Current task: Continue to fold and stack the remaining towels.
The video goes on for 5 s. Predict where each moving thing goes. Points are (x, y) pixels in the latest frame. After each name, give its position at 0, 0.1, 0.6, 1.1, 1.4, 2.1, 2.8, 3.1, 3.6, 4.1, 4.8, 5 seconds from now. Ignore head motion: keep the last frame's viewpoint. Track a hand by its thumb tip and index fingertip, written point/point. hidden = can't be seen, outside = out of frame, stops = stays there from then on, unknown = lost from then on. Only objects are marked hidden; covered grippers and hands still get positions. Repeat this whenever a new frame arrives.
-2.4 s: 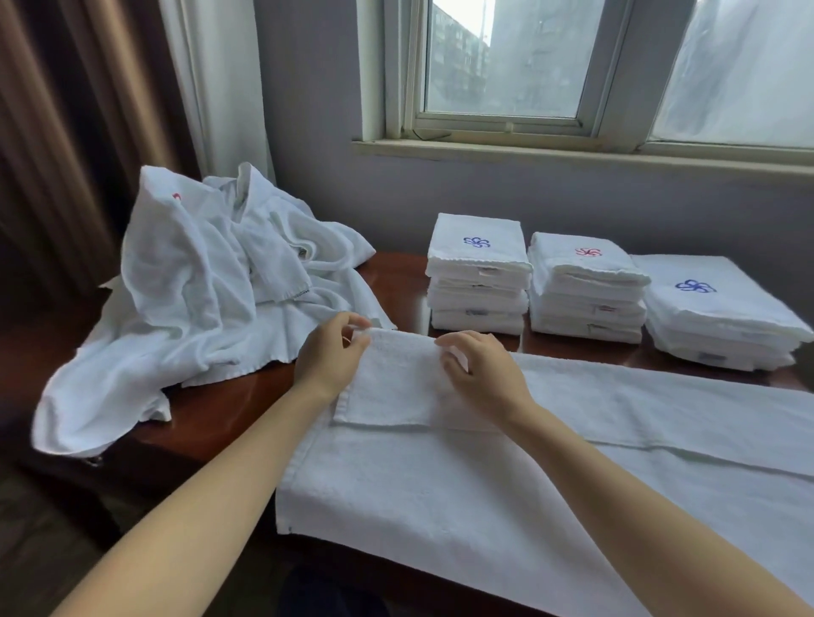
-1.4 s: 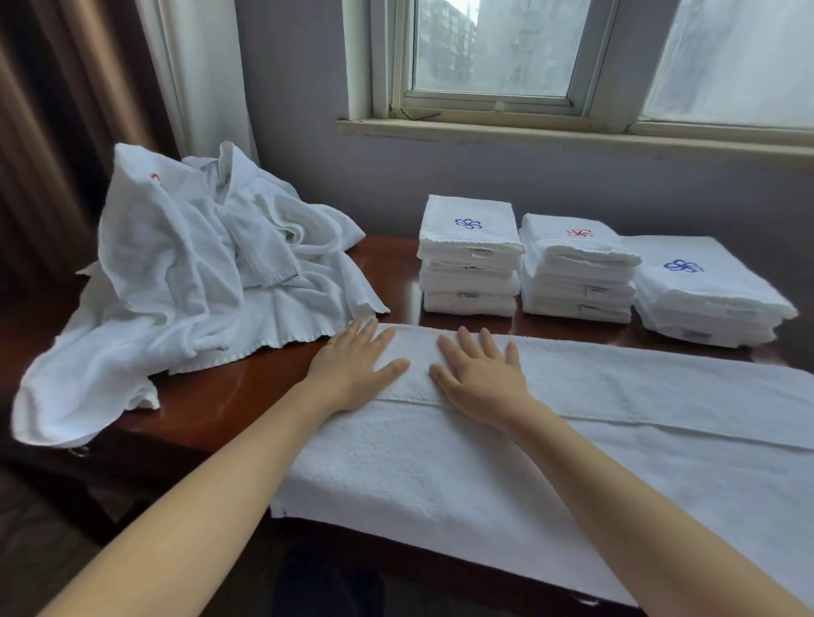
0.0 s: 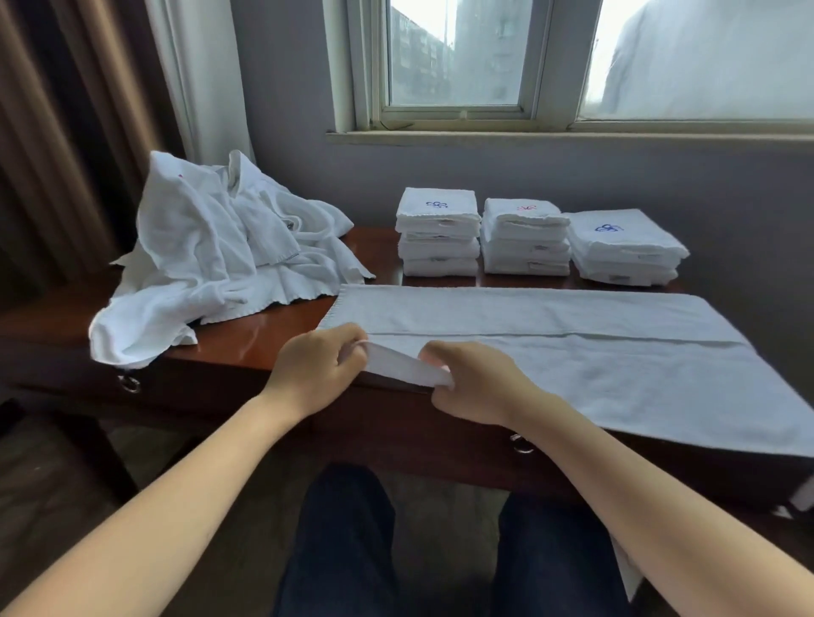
white towel with red flower emblem: (560, 356) (575, 346) (535, 326) (506, 332) (487, 338) (477, 345) (427, 327) (441, 328) (453, 333) (462, 321) (478, 336) (485, 332)
left hand: (361, 344)/(361, 354) (363, 316)/(365, 326) (377, 263)/(376, 276) (409, 292)/(427, 285) (418, 298)/(421, 284) (348, 307)/(355, 287) (522, 348)/(551, 330) (554, 359)/(606, 352) (622, 336)/(613, 327) (665, 302)/(638, 317) (647, 310)/(645, 290) (634, 298)/(639, 294)
right hand: (441, 387)/(420, 358) (455, 347)/(445, 340) (472, 263)/(474, 273) (456, 287)/(455, 290) (448, 290)/(447, 293) (390, 291)/(388, 295) (566, 362)/(572, 331) (633, 380)/(633, 348) (676, 413)/(663, 364) (702, 369)/(704, 352) (731, 323)/(731, 326) (701, 317)/(687, 295)

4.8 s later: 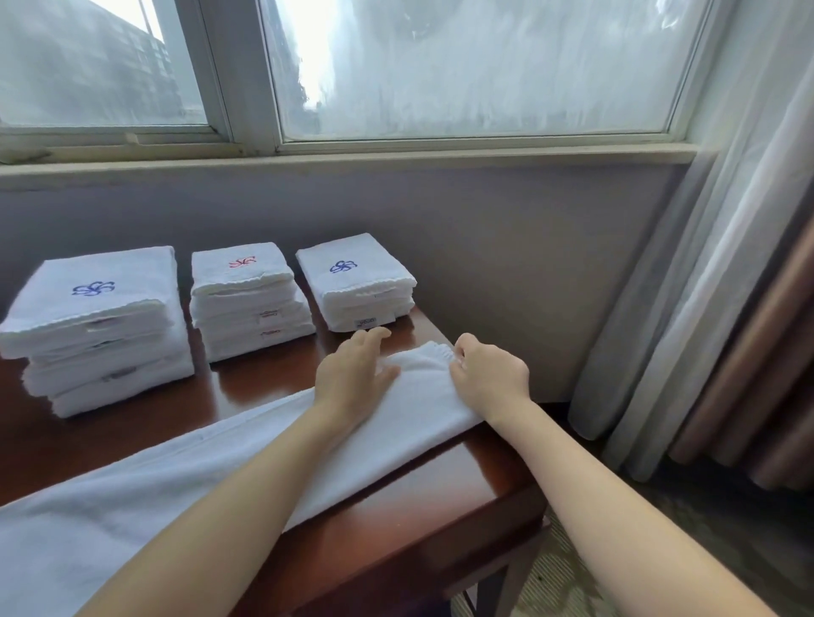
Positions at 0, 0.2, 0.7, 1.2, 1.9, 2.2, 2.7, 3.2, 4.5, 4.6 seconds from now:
white towel with red flower emblem: (203, 483) (203, 484) (179, 519) (211, 496) (235, 463) (235, 463) (235, 463) (195, 483) (322, 426) (340, 421)
left hand: (394, 363)/(388, 339) (377, 360)/(381, 352) (177, 452)/(198, 433) (239, 446)/(215, 398) (200, 449)/(198, 409) (11, 535)/(3, 487) outside outside (235, 437)/(217, 399) (239, 439)/(220, 399)
right hand: (464, 354)/(465, 353) (439, 359)/(423, 335) (257, 435)/(250, 438) (258, 424)/(272, 381) (281, 401)/(283, 364) (103, 497)/(88, 457) outside outside (297, 397)/(300, 337) (269, 396)/(262, 344)

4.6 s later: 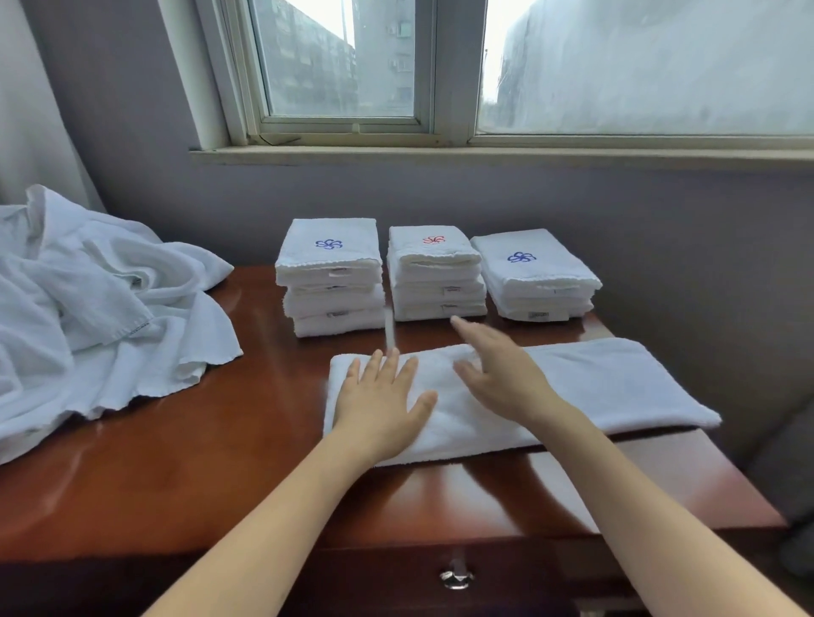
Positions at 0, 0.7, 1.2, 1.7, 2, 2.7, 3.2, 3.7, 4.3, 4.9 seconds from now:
white towel with red flower emblem: (534, 397) (387, 408) (379, 410) (379, 410) (374, 409) (323, 408) (251, 438) (261, 424) (274, 422) (274, 422)
left hand: (427, 389)/(411, 352) (284, 407)/(284, 364) (394, 383)/(394, 360) (469, 391)/(465, 357) (470, 391)/(469, 356) (310, 256)/(350, 281) (187, 326)/(219, 351) (186, 399)/(180, 358) (229, 387)/(233, 362) (226, 395)/(228, 368)
right hand: (458, 359)/(457, 313) (316, 399)/(334, 360) (425, 378)/(419, 355) (510, 362)/(521, 340) (516, 365)/(539, 347) (322, 294)/(329, 258) (201, 357)/(231, 333) (296, 364)/(288, 345) (274, 395)/(292, 356) (316, 385)/(327, 347)

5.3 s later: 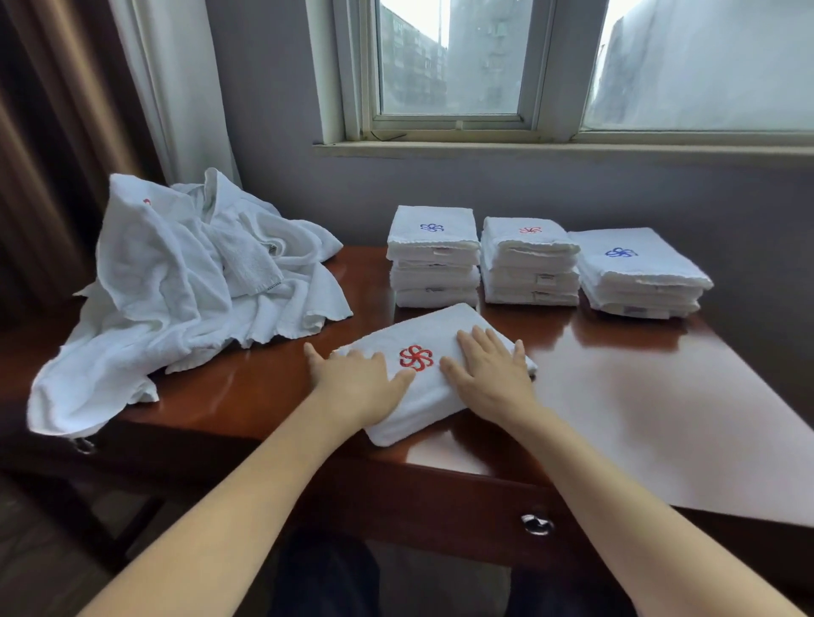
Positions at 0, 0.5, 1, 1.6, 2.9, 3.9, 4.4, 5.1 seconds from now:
white towel with red flower emblem: (426, 369) (437, 383) (459, 388) (479, 389) (645, 218) (632, 239) stops
left hand: (408, 368)/(372, 365) (422, 347)/(421, 328) (424, 363)/(430, 340) (427, 385)/(438, 346) (605, 223)/(614, 178) (556, 245)/(552, 217) (324, 293)/(321, 262) (140, 289)/(108, 260)
right hand: (446, 355)/(458, 330) (481, 354)/(499, 324) (519, 372)/(521, 342) (537, 399)/(519, 355) (711, 220)/(694, 182) (592, 235)/(579, 209) (369, 270)/(351, 241) (166, 262)/(153, 230)

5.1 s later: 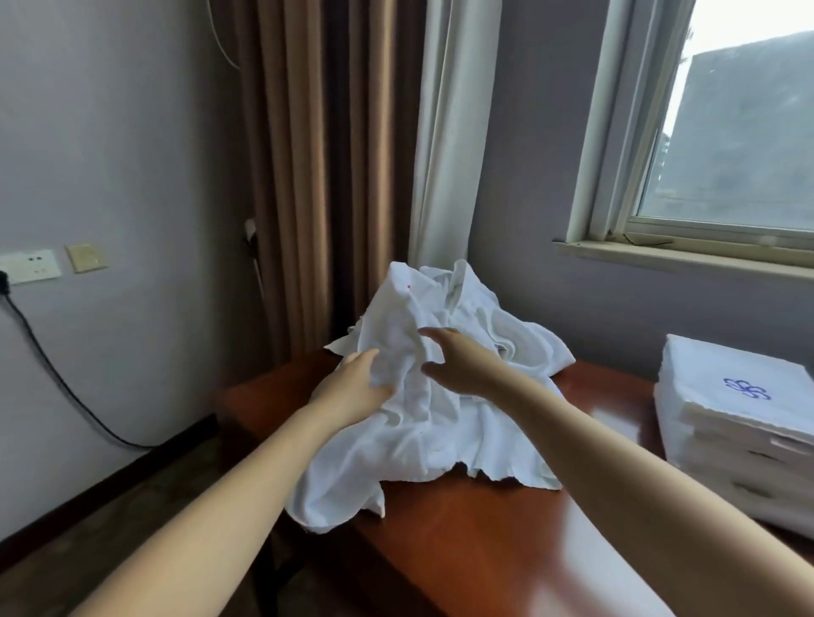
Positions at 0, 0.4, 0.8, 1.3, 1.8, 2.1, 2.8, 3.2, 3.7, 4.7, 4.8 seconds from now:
white towel with red flower emblem: (388, 388) (393, 377) (409, 407) (409, 405) (408, 409) (452, 404) outside outside outside outside outside
left hand: (396, 383)/(375, 344) (410, 360)/(385, 334) (426, 338)/(430, 356) (441, 410)/(407, 371) (397, 359)/(410, 370) (429, 316)/(446, 328) outside outside outside outside outside
right hand: (425, 363)/(419, 326) (415, 339)/(413, 314) (445, 365)/(432, 363) (478, 395)/(449, 371) (460, 366)/(438, 347) (519, 310)/(512, 310) outside outside outside unknown

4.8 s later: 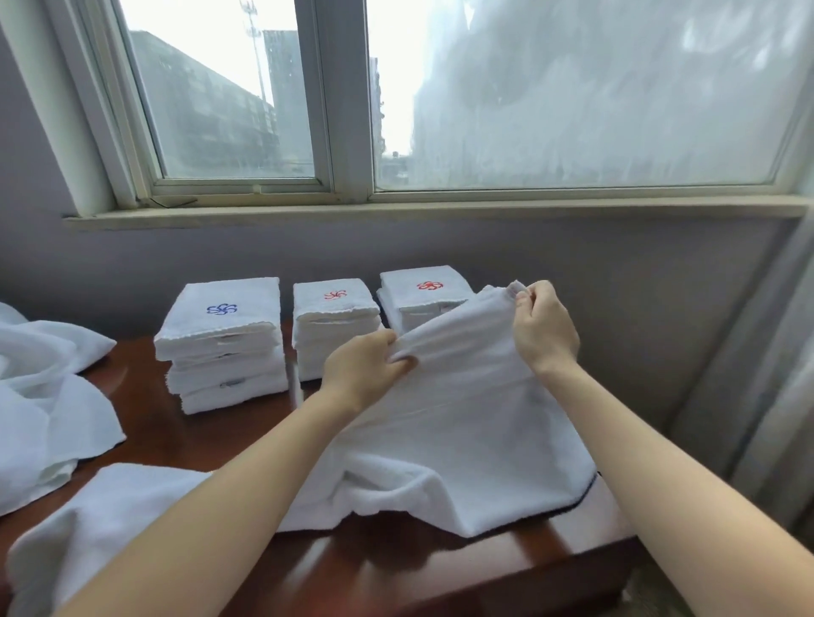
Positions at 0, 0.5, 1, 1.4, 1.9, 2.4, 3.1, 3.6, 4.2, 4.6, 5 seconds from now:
white towel with red flower emblem: (394, 445) (354, 467) (333, 493) (319, 537) (287, 534) (281, 491) (295, 483) (295, 483) (295, 483) (362, 474) (390, 460)
left hand: (414, 351)/(387, 360) (377, 388)/(373, 373) (237, 491)/(224, 482) (143, 554)/(152, 525) (97, 462)/(109, 448) (140, 417)/(172, 396) (379, 463)/(369, 429) (453, 455)/(434, 411) (200, 454)/(220, 443) (99, 536)/(69, 482) (128, 431)/(124, 404)
right hand: (526, 288)/(525, 302) (395, 416)/(380, 412) (260, 518)/(232, 473) (275, 441)/(287, 458) (262, 383)/(273, 395) (273, 400)/(266, 378) (419, 441)/(417, 417) (478, 427)/(479, 399) (258, 496)/(253, 491) (162, 544)/(150, 499) (210, 442)/(196, 436)

